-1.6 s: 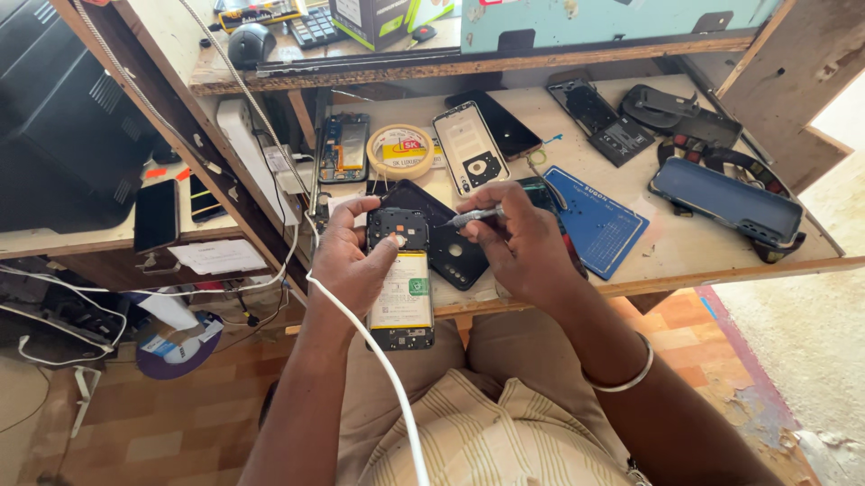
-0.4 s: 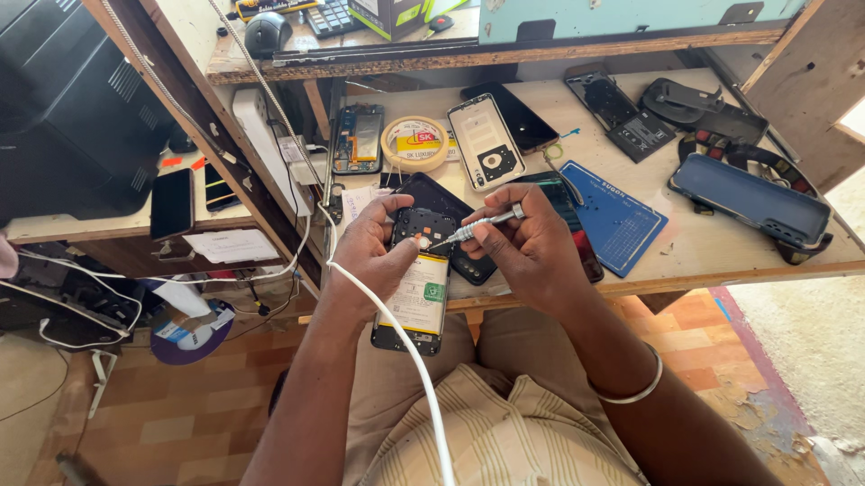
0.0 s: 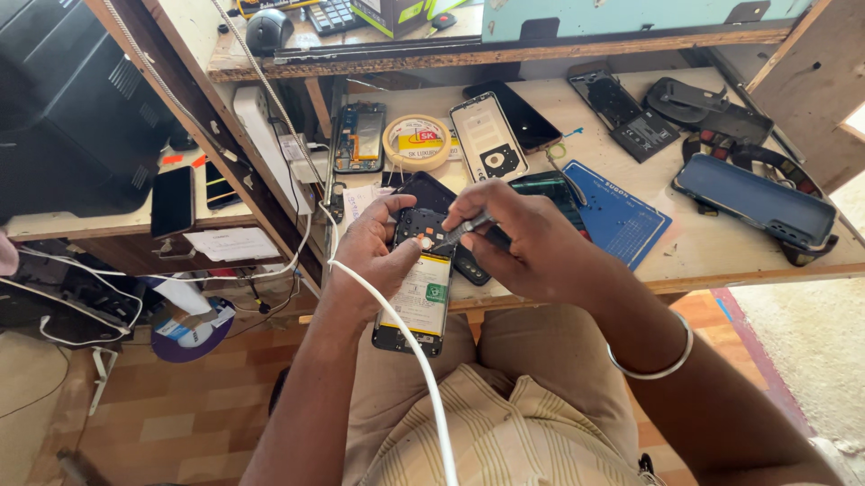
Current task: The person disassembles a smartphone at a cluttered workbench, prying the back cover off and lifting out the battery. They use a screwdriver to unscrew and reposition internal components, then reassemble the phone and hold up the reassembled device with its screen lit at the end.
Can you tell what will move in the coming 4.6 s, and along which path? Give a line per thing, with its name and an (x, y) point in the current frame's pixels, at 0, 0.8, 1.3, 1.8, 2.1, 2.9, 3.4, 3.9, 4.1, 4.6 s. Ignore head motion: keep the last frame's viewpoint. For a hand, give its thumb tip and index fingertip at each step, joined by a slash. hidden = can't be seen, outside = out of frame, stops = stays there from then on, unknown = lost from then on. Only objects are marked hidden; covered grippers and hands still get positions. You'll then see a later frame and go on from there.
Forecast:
silver precision screwdriver: (468, 227) (449, 222) (446, 222) (441, 226) (442, 226) (494, 225) (500, 218) stops
left hand: (420, 240)/(415, 202) (418, 238)/(412, 200) (417, 239)/(411, 203) (416, 239)/(409, 203) (418, 240)/(410, 204) (402, 237)/(412, 210) (413, 239)/(418, 205) (423, 249)/(433, 213) stops
right hand: (471, 241)/(466, 213) (437, 244)/(445, 201) (431, 242)/(432, 192) (421, 242)/(413, 197) (419, 244)/(420, 198) (488, 238)/(497, 197) (496, 224)/(513, 190) (501, 215)/(512, 187) stops

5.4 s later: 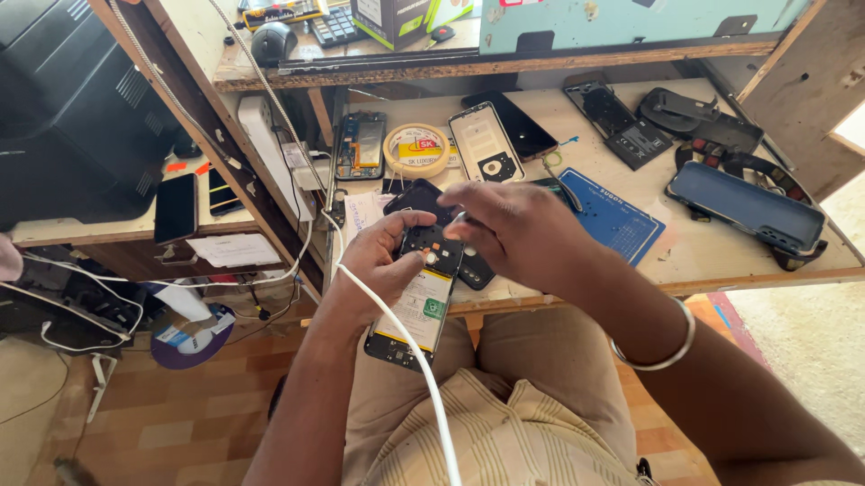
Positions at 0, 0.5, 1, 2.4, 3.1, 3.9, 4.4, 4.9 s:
silver precision screwdriver: (458, 220) (463, 212) (462, 210) (516, 209) (503, 214) (502, 217) (467, 216) (470, 205)
right hand: (442, 232)/(443, 197) (463, 227)/(447, 185) (456, 231)/(447, 180) (510, 216)/(527, 180) (499, 213)/(513, 186) (500, 217)/(514, 188) (455, 238)/(461, 186) (457, 221)/(470, 176)

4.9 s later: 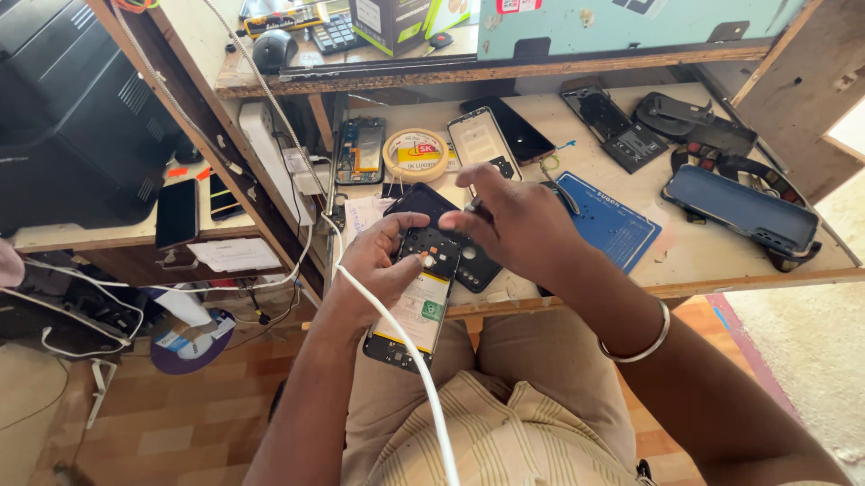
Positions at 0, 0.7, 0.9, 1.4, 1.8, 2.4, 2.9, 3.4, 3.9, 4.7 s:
silver precision screwdriver: (472, 207) (464, 214) (465, 212) (475, 214) (505, 217) (495, 234) (494, 236) (496, 238) (494, 238) (468, 257)
right hand: (458, 222)/(471, 178) (458, 227)/(446, 179) (450, 238)/(458, 175) (470, 226)/(475, 186) (500, 228)/(509, 190) (495, 237)/(503, 200) (493, 242)/(499, 205) (495, 246)/(503, 207) (493, 245)/(501, 207) (465, 279)/(459, 236)

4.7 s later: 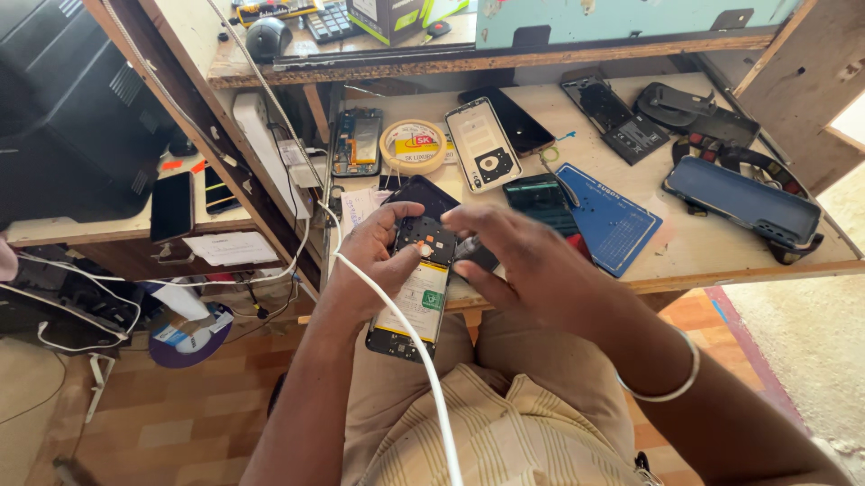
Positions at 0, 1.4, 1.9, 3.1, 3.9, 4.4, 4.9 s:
opened smartphone with exposed battery: (412, 289) (413, 290) (412, 291) (390, 254) (379, 253) stops
silver precision screwdriver: (468, 247) (471, 241) hidden (491, 197) (489, 213) (511, 196) (492, 215)
black phone back cover: (442, 213) (442, 213) (442, 213) (442, 213) (442, 213) (460, 215) (451, 215)
left hand: (419, 248)/(421, 211) (421, 248)/(425, 214) (422, 249)/(425, 214) (370, 218)/(352, 192) (354, 226)/(338, 192) (357, 228)/(339, 192) (360, 231)/(344, 194)
right hand: (465, 269)/(459, 225) (459, 259)/(448, 221) (453, 277)/(431, 242) (485, 206)/(496, 176) (476, 219)/(488, 191) (503, 201)/(517, 184) (486, 221)/(497, 192)

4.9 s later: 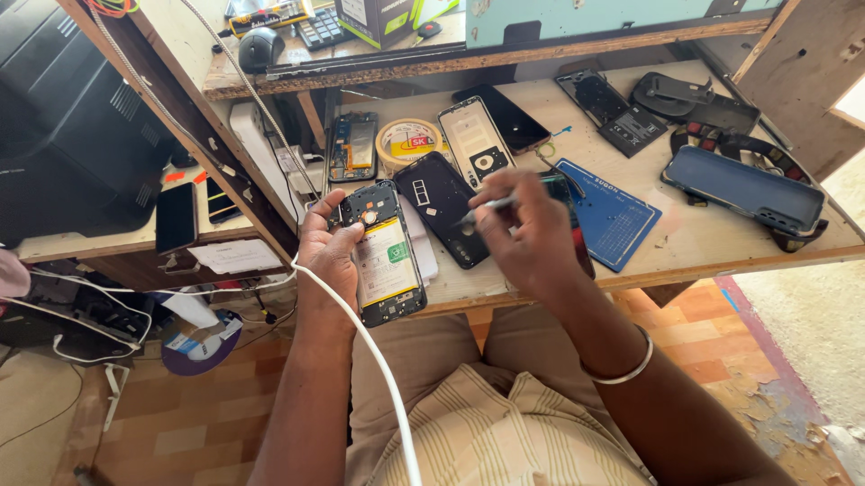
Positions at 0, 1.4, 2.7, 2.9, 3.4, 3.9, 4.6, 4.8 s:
opened smartphone with exposed battery: (381, 254) (418, 306) stops
silver precision screwdriver: (489, 207) (490, 214) (484, 223) (464, 232) (457, 226) (455, 226) (460, 226) (462, 224)
left hand: (358, 227)/(341, 192) (419, 268)/(438, 222) (423, 269)/(441, 225) (424, 268)/(444, 223) (420, 258)/(443, 227) stops
right hand: (483, 213)/(493, 183) (491, 214)/(504, 181) (464, 236)/(475, 200) (460, 248)/(448, 222) (444, 244)/(442, 196) (432, 245)/(449, 199) (458, 238)/(447, 198) (454, 243)/(453, 198)

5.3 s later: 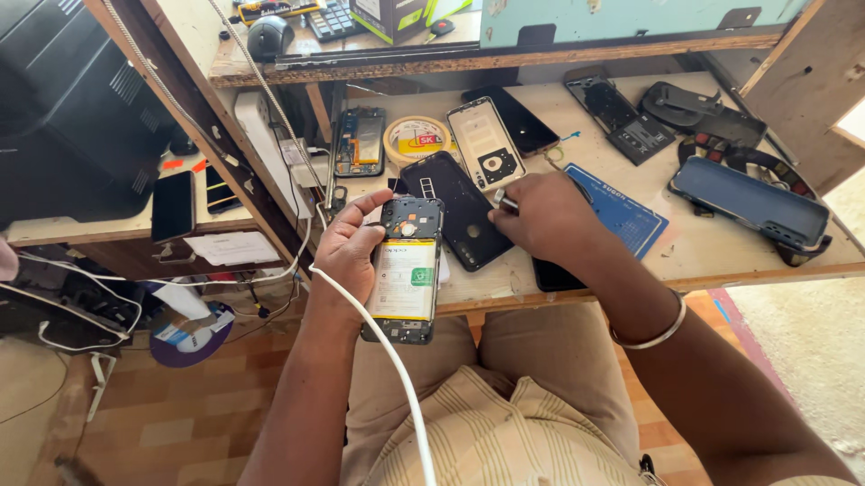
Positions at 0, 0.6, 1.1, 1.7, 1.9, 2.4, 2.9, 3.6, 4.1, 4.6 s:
opened smartphone with exposed battery: (404, 271) (400, 268) (411, 280) (421, 286) (422, 285) (422, 290) stops
silver precision screwdriver: (504, 201) (619, 137) (556, 201) (506, 217) (494, 224) (494, 228) (495, 230) (499, 226) (478, 200) (460, 199)
black phone back cover: (458, 211) (556, 162) stops
left hand: (380, 229)/(392, 194) (375, 229)/(384, 193) (394, 237)/(407, 202) (426, 242)/(437, 239) (439, 256)/(439, 246) stops
right hand: (492, 218)/(519, 214) (593, 142)/(613, 152) (541, 200)/(555, 175) (514, 218)/(526, 196) (498, 228)/(509, 205) (497, 230)/(508, 210) (497, 235)/(511, 213) (498, 232)/(517, 207) (468, 208)/(477, 166) (434, 218)/(442, 180)

